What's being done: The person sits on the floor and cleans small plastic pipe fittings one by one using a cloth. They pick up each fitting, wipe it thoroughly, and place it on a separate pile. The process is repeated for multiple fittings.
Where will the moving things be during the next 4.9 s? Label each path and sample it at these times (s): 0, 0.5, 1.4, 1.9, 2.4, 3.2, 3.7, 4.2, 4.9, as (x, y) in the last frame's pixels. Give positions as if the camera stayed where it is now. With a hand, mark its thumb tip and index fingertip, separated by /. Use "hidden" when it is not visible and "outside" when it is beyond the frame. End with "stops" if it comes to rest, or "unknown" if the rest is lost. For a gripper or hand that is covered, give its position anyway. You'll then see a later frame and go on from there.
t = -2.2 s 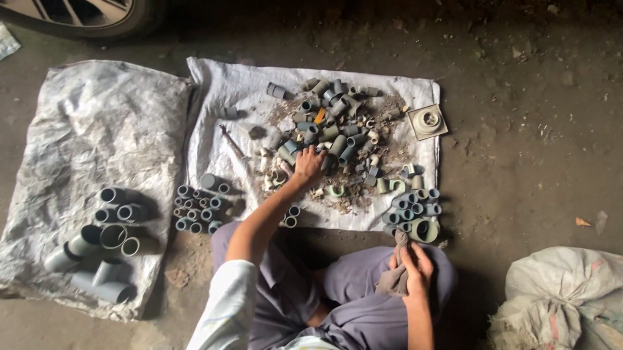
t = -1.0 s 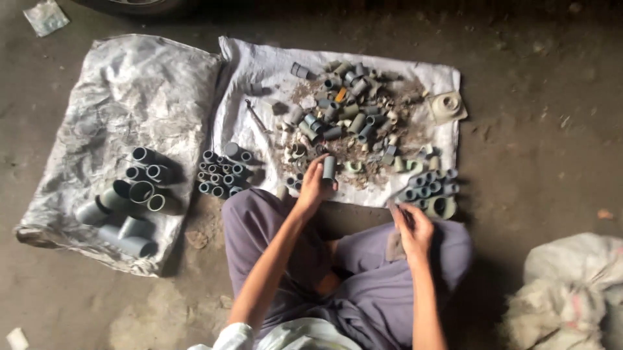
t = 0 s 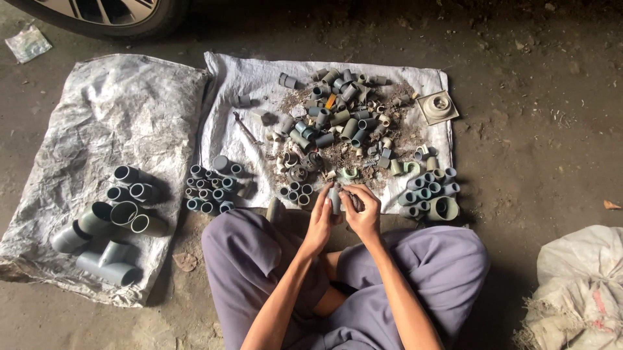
small grey plastic pipe fitting: (335, 198) (339, 201) (348, 205) (330, 217) (335, 197) (330, 209) (330, 209) (335, 213) (330, 215)
brown-grey wiping cloth: (351, 204) (354, 216) (369, 231) (346, 232) (353, 217) (348, 230) (349, 232) (352, 229) (348, 233)
left hand: (331, 201)/(334, 182) (342, 214)/(336, 188) (344, 208)/(340, 188) (322, 214)/(324, 205) (330, 198)/(331, 188) (327, 210)/(335, 204) (325, 210)/(335, 206) (328, 208)/(340, 216) (326, 210)/(332, 203)
right hand: (342, 192)/(342, 190) (345, 201)/(343, 193) (370, 209)/(370, 195) (336, 213)/(335, 205) (339, 208)/(341, 199) (335, 219)/(339, 212) (331, 220)/(332, 219) (341, 208)/(343, 206) (336, 212)/(335, 210)

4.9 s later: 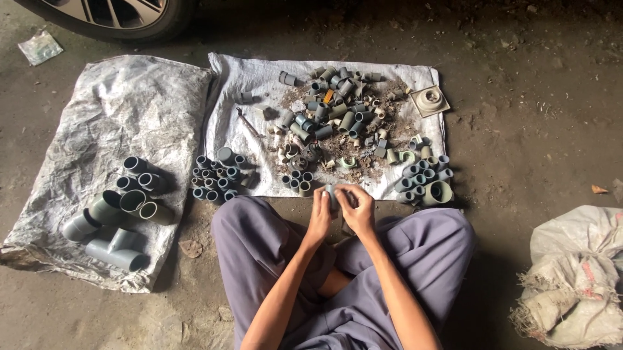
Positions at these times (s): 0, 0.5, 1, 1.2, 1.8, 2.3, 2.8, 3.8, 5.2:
left hand: (326, 191)/(332, 186) (338, 197)/(340, 187) (328, 194)/(335, 185) (339, 200)/(335, 187) (344, 204)/(339, 189) (330, 197)/(338, 188) (331, 196)/(344, 197) (335, 197)/(339, 186) (330, 193)/(333, 180)

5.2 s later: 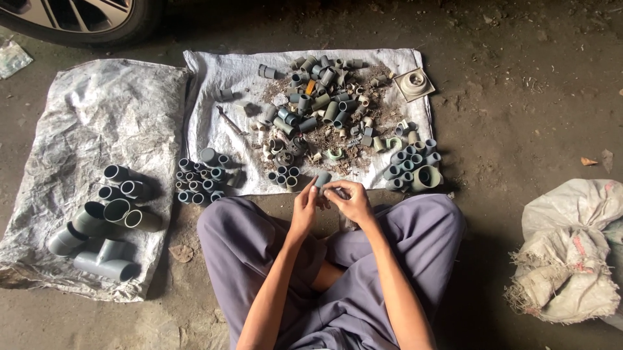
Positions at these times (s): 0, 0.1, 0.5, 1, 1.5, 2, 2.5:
left hand: (314, 187)/(317, 174) (311, 186)/(316, 173) (329, 193)/(324, 180) (319, 192)/(321, 182) (317, 187)/(321, 179) (315, 189)/(321, 180) (320, 191)/(328, 184)
right hand: (324, 192)/(323, 185) (324, 191)/(323, 185) (331, 181)/(331, 176) (331, 182)/(332, 174) (332, 180)/(335, 175) (324, 185)/(327, 176) (331, 180)/(331, 176)

